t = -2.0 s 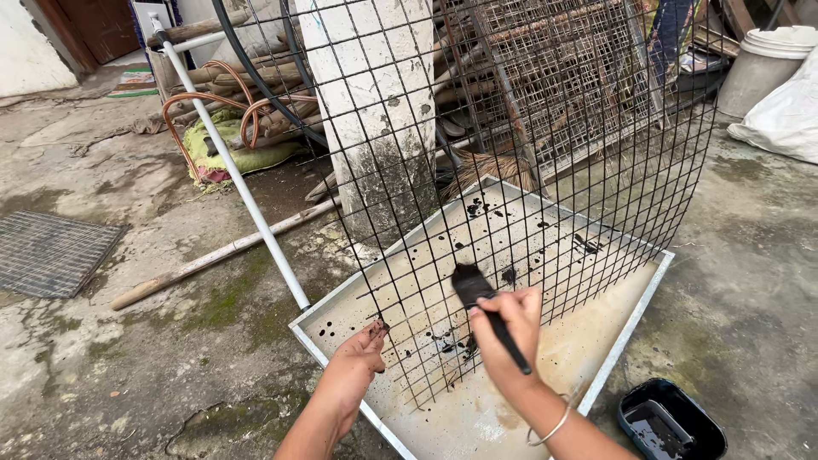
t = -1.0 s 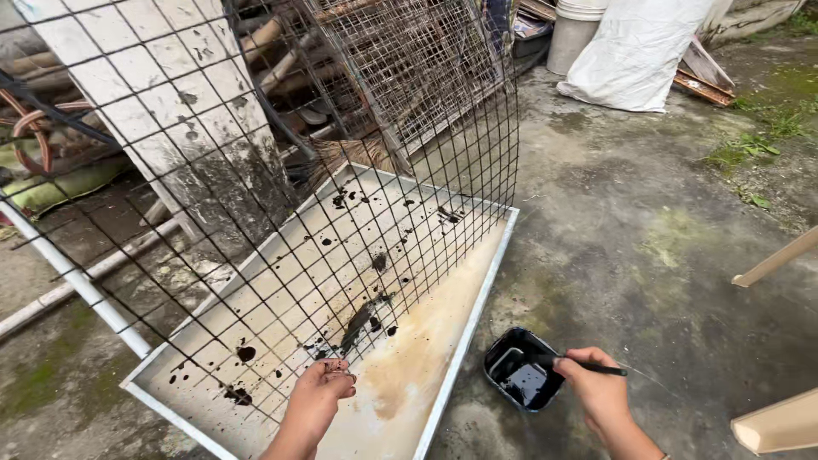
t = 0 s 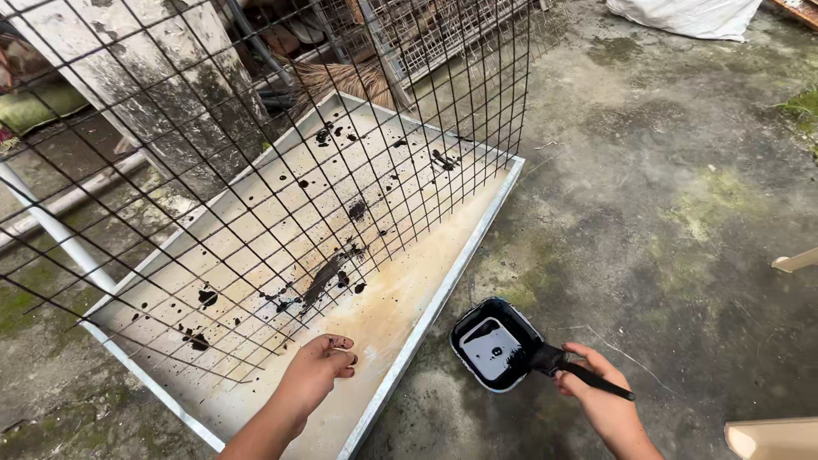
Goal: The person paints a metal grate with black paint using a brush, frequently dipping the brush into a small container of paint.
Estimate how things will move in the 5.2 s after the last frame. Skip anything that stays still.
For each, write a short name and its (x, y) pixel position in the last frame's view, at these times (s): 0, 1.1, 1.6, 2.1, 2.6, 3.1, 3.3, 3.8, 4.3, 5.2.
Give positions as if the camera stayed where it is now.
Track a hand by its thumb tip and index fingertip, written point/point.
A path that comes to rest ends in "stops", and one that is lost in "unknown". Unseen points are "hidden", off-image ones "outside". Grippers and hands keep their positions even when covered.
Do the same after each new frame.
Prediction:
black paintbrush: (562, 365) (466, 316) (262, 347) (267, 304) (210, 347) (257, 301) (208, 327) (153, 364) (200, 358) (219, 352)
black wire mesh grate: (320, 141) (262, 122) (273, 122) (278, 133) (274, 130) (273, 134) (280, 133) (268, 134) stops
left hand: (349, 357)/(352, 349) (256, 339)/(264, 329) (136, 359)/(134, 354) (130, 363)/(143, 357) (134, 359)/(147, 356) (127, 362)/(136, 355) (141, 356)/(147, 352) (137, 360)/(143, 355) (145, 368)/(147, 361) (146, 367)/(150, 369)
right hand: (562, 376)/(564, 347) (476, 350)/(461, 300) (271, 367)/(281, 336) (280, 328)/(280, 289) (224, 372)/(230, 332) (259, 331)/(269, 292) (222, 356)/(227, 314) (179, 395)/(164, 352) (222, 391)/(217, 349) (244, 385)/(240, 347)

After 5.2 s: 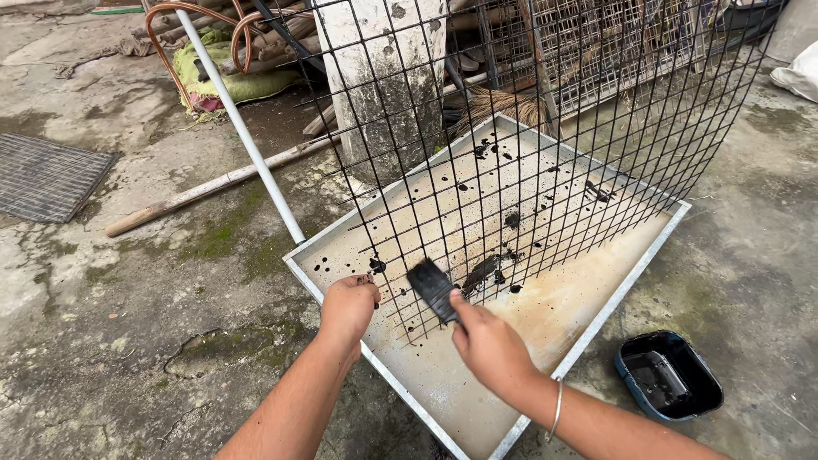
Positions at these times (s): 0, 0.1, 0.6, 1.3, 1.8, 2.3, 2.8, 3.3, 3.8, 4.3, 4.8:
black paintbrush: (440, 296) (485, 280) (513, 268) (446, 293) (470, 265) (497, 257) (483, 287) (490, 286) (493, 288) (452, 303) (499, 296)
left hand: (376, 294)/(378, 297) (376, 295)/(376, 297) (380, 295)/(373, 287) (388, 304)/(380, 283) (387, 305)/(380, 286) (384, 308)/(378, 283) (391, 312)/(383, 284) (391, 317)/(381, 285) (395, 318)/(380, 281) (396, 320)/(378, 281) (399, 293)/(389, 285)
right hand: (458, 328)/(456, 297) (492, 301)/(496, 272) (516, 293)/(524, 266) (461, 320)/(459, 290) (483, 289)/(487, 259) (506, 284)/(514, 256) (493, 312)/(498, 283) (502, 312)/(503, 285) (493, 313)/(498, 287) (474, 327)/(473, 298) (518, 326)/(515, 290)

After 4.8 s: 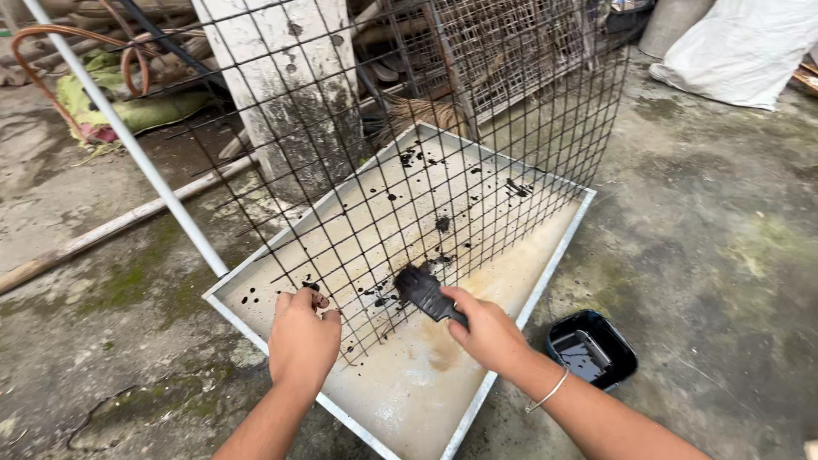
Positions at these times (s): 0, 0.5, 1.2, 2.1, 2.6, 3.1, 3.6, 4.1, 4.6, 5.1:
black paintbrush: (433, 299) (614, 353) (630, 366) (469, 305) (414, 294) (401, 300) (379, 313) (372, 335) (348, 326) (341, 286)
black wire mesh grate: (435, 141) (419, 145) (426, 149) (440, 143) (440, 142) (438, 144) (436, 142) (432, 140) (430, 146) (437, 144)
left hand: (330, 313)/(320, 307) (404, 326)/(400, 308) (416, 336)/(412, 324) (377, 329)/(374, 328) (298, 331)/(298, 336) (295, 330)/(291, 332) (285, 328)/(280, 319) (276, 328)/(270, 317) stops
right hand: (454, 325)/(448, 290) (627, 370)/(629, 357) (649, 378)/(650, 371) (488, 338)/(482, 299) (429, 324)/(425, 287) (416, 331)/(412, 293) (396, 345)/(381, 309) (389, 365)/(372, 327) (370, 360)/(353, 321) (363, 331)/(350, 288)

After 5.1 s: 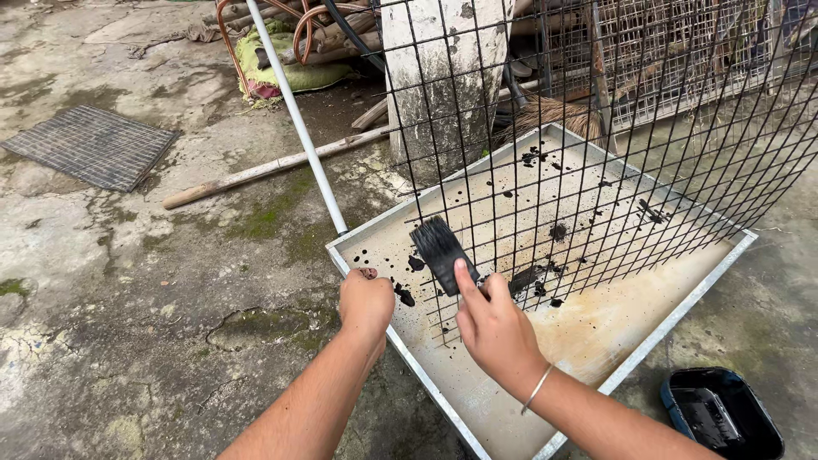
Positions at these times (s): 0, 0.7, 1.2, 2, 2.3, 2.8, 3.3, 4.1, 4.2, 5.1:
black paintbrush: (450, 264) (462, 306) (468, 317) (535, 262) (484, 297) (515, 303) (522, 301) (517, 308) (530, 305) (538, 302)
left hand: (380, 288)/(373, 278) (394, 292)/(391, 282) (412, 303)/(411, 294) (409, 306)/(406, 297) (414, 309)/(412, 298) (416, 315)/(414, 305) (415, 321)/(415, 312) stops
right hand: (461, 312)/(458, 268) (474, 343)/(467, 302) (482, 343)/(475, 303) (526, 299)/(534, 259) (496, 331)/(494, 292) (512, 340)/(514, 303) (516, 335)/(518, 300) (519, 344)/(520, 309) (525, 338)/(528, 305) (537, 335)/(542, 304)

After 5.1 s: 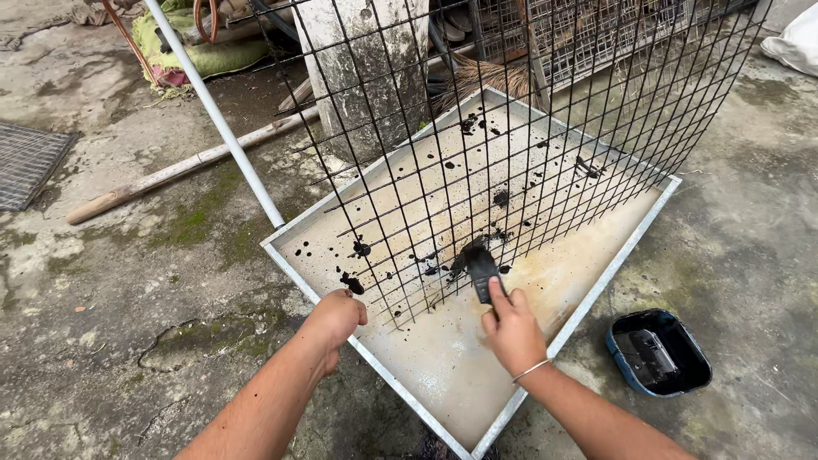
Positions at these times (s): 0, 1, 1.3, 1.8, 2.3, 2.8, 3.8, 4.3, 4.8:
black paintbrush: (487, 280) (432, 320) (461, 302) (552, 281) (666, 373) (600, 331) (412, 322) (401, 307) (405, 312)
black wire mesh grate: (509, 119) (505, 120) (506, 121) (493, 125) (495, 135) (502, 129) (503, 140) (504, 139) (506, 134)
left hand: (366, 322)/(361, 304) (366, 321)/(364, 311) (363, 321)/(354, 301) (383, 324)/(383, 317) (417, 306)/(411, 308) (398, 320)/(393, 325) (332, 330)/(331, 332) (330, 329)/(330, 325) (332, 328)/(335, 326)
right hand: (489, 313)/(491, 281) (448, 352)/(442, 318) (470, 332)/(468, 300) (557, 309)/(562, 279) (687, 396)/(681, 382) (618, 358)/(620, 334) (432, 351)/(414, 321) (421, 336)/(402, 305) (427, 344)/(411, 313)

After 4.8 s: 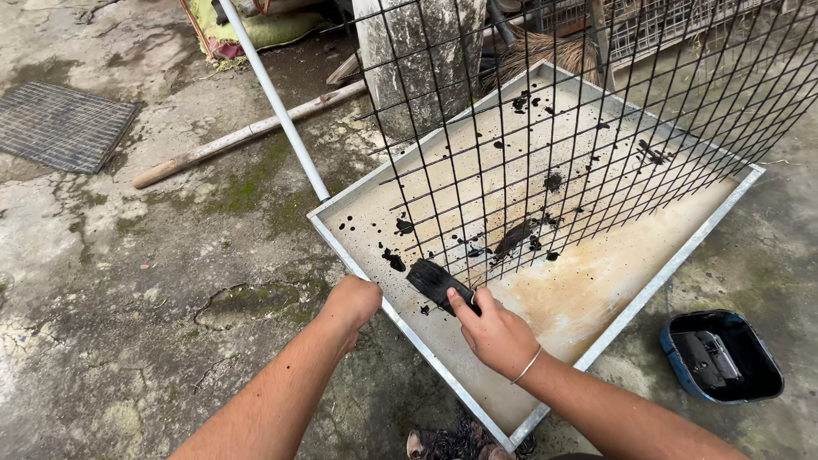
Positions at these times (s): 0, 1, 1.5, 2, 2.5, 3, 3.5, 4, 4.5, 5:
black paintbrush: (446, 291) (483, 293) (459, 308) (540, 269) (520, 285) (462, 327) (474, 314) (471, 319) (469, 325) (476, 312)
left hand: (374, 302)/(376, 300) (392, 303)/(389, 301) (392, 305)/(388, 300) (392, 306)/(389, 301) (391, 305)/(387, 301) (395, 307)/(391, 301) (399, 307)/(395, 298) (399, 303)/(395, 294) stops
right hand: (467, 324)/(452, 292) (492, 325)/(490, 293) (472, 342)/(468, 310) (541, 286)/(543, 266) (522, 304)/(521, 281) (469, 341)/(461, 317) (485, 327)/(478, 305) (475, 335)/(470, 315) (474, 337)/(469, 318) (481, 328)/(473, 308)

